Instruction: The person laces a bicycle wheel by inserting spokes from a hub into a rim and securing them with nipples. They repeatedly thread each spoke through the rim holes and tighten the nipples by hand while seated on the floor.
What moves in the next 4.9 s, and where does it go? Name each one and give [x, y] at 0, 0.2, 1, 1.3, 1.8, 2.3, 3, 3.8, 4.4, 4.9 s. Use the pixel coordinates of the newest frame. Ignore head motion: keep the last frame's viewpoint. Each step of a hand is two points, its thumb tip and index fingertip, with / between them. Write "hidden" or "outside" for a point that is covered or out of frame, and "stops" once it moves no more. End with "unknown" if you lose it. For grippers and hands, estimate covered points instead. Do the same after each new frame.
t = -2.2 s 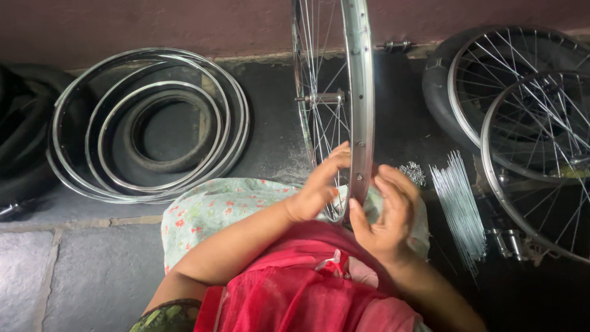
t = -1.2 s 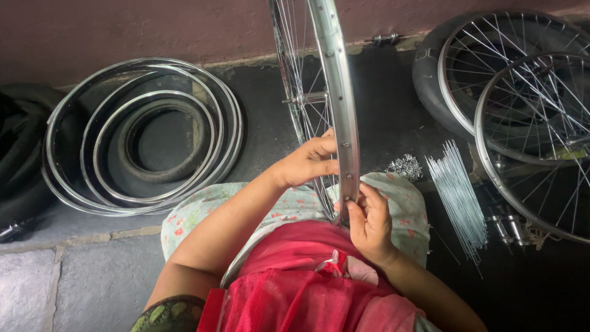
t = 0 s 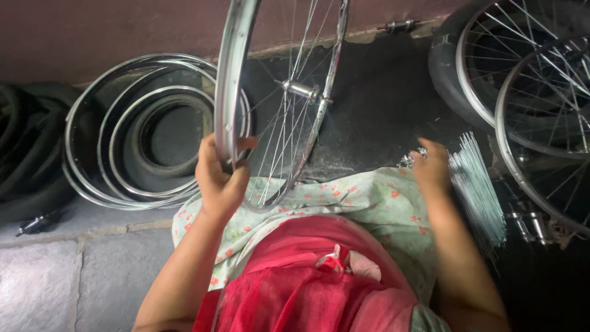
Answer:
partly laced bicycle wheel: [290, 89] [293, 87] [263, 92] [253, 92] [259, 97] [262, 94] [276, 94] [304, 98] [283, 102] [282, 102]
thin steel spoke: hidden hidden hidden [386, 123] [319, 113] [314, 110] [293, 102] [274, 98] [260, 95] [249, 71]
left hand: [239, 166]/[230, 138] [243, 185]/[232, 167] [196, 153]/[168, 120] [174, 155]/[145, 119] [181, 163]/[157, 128] [184, 165]/[159, 129] [203, 170]/[183, 142] [231, 145]/[225, 124] [224, 73]/[228, 77] [203, 27]/[204, 21]
right hand: [411, 153]/[420, 140] [467, 191]/[483, 184] [489, 205]/[487, 203] [421, 160]/[413, 150] [356, 133]/[348, 126] [355, 132]/[345, 124] [343, 129]/[331, 118] [331, 111]/[327, 94] [311, 122]/[314, 100] [308, 122]/[312, 101]

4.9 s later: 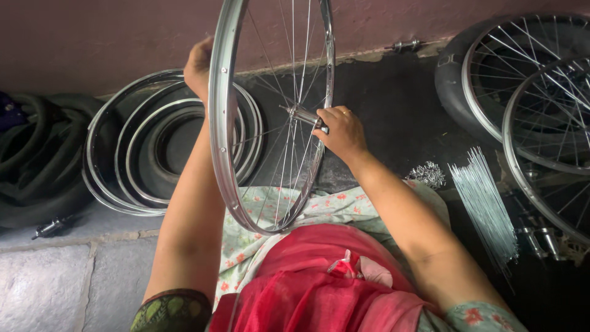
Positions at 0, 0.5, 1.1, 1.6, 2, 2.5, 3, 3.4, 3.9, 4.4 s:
partly laced bicycle wheel: [289, 113] [291, 111] [290, 109] [296, 110] [299, 108] [308, 107] [319, 98] [301, 95] stops
thin steel spoke: [258, 83] [272, 81] [272, 77] [274, 127] hidden hidden hidden hidden hidden hidden
left hand: [216, 42]/[217, 37] [277, 36]/[236, 36] [240, 40]/[254, 27] [230, 163]/[251, 130] [257, 185]/[237, 143] [270, 213]/[259, 182] [266, 194]/[271, 169] [248, 183]/[244, 162] [240, 197]/[238, 167] [246, 186]/[250, 159]
right hand: [314, 133]/[319, 113] [310, 133]/[315, 110] [310, 131]/[315, 108] [316, 129]/[319, 109] [320, 121]/[313, 116] [312, 138]/[309, 134] [320, 125]/[315, 112] [385, 145]/[389, 128] [422, 169]/[425, 167] [419, 154]/[424, 155]

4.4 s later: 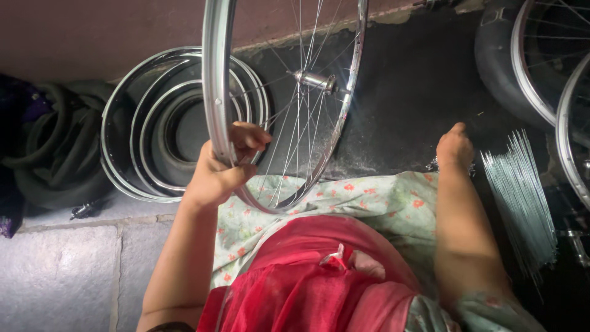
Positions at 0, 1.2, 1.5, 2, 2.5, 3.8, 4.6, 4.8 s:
partly laced bicycle wheel: [300, 80] [357, 110] [344, 111] [311, 114] [308, 116] [307, 121] [310, 113] [304, 115]
small spoke nipple: hidden hidden hidden hidden [403, 199] [360, 188] [362, 178] [363, 178]
left hand: [249, 174]/[253, 148] [376, 188]/[381, 190] [375, 192]/[380, 185] [354, 186]/[359, 180] [362, 177]/[368, 173] [362, 174]/[366, 168] [363, 172]/[383, 160] [362, 174]/[383, 168]
right hand: [448, 128]/[454, 128] [346, 254]/[342, 252] [364, 258]/[358, 253] [353, 260]/[350, 256] [411, 203]/[410, 197] [370, 192]/[363, 190] [371, 200]/[363, 187] [367, 190]/[364, 184]

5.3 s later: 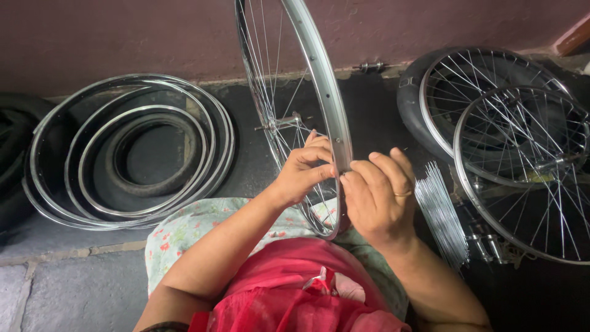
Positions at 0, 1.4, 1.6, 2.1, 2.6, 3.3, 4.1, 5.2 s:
small spoke nipple: [342, 173] [339, 175] [339, 177] [339, 175] [340, 177] [343, 174] [341, 165] [323, 159]
left hand: [337, 173]/[335, 171] [337, 177]/[333, 175] [337, 176]/[333, 175] [336, 177]/[333, 171] [337, 175]/[337, 172] [338, 176]/[337, 171] [343, 199]/[342, 155] [328, 169]/[326, 152]
right hand: [346, 174]/[349, 173] [348, 178]/[341, 175] [345, 177]/[343, 173] [349, 179]/[341, 176] [348, 183]/[340, 178] [348, 181]/[344, 175] [351, 176]/[352, 167] [412, 250]/[419, 229]

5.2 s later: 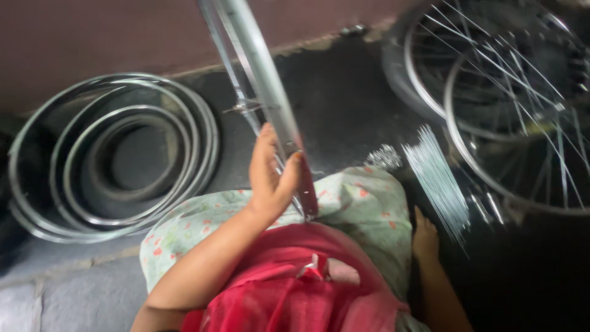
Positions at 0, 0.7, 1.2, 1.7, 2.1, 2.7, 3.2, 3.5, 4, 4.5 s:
partly laced bicycle wheel: [258, 105] [240, 98] [242, 95] [238, 93] [236, 93] [237, 90] [241, 90] [243, 96] [246, 97] [253, 96]
small spoke nipple: [289, 146] hidden hidden hidden hidden hidden [299, 124] hidden hidden hidden
chrome bicycle hub: hidden [429, 174] [328, 155] [241, 150] [262, 143] [247, 132] [349, 162] [392, 194] [375, 222] [307, 330]
left hand: [296, 156]/[291, 137] [287, 132]/[285, 105] [296, 129]/[290, 97] [297, 128]/[287, 98] [294, 130]/[284, 100] [294, 130]/[284, 100] [293, 136]/[286, 104] [280, 134]/[286, 133] [281, 142]/[291, 139] [284, 138]/[293, 137]
right hand: [408, 219]/[414, 197] [436, 166]/[491, 147] [348, 146]/[414, 105] [316, 143]/[365, 112] [320, 141]/[377, 98] [311, 134]/[366, 86] [376, 156]/[429, 121] [401, 194]/[417, 170] [415, 228]/[430, 217] [298, 199]/[288, 188]

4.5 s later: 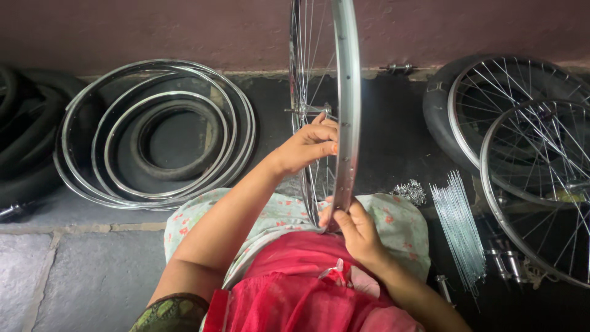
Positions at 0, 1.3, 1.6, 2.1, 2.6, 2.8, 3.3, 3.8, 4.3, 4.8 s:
partly laced bicycle wheel: [321, 110] [313, 121] stops
chrome bicycle hub: [444, 290] [444, 290] [444, 290] hidden hidden hidden [456, 245] [409, 203] [387, 189] [430, 223]
left hand: [342, 153]/[347, 153] [359, 158]/[364, 156] [358, 159]/[361, 157] [358, 160]/[360, 160] [359, 162]/[362, 163] [360, 161]/[361, 161] [358, 161]/[361, 159] [363, 159]/[366, 158] stops
right hand: [338, 211]/[329, 199] [370, 167]/[369, 158] [374, 168]/[367, 160] [405, 186]/[422, 165] [424, 275]/[431, 273] [418, 277]/[424, 275] [445, 247]/[450, 244] [402, 205]/[445, 192] [395, 201]/[430, 195] [404, 207]/[441, 214]

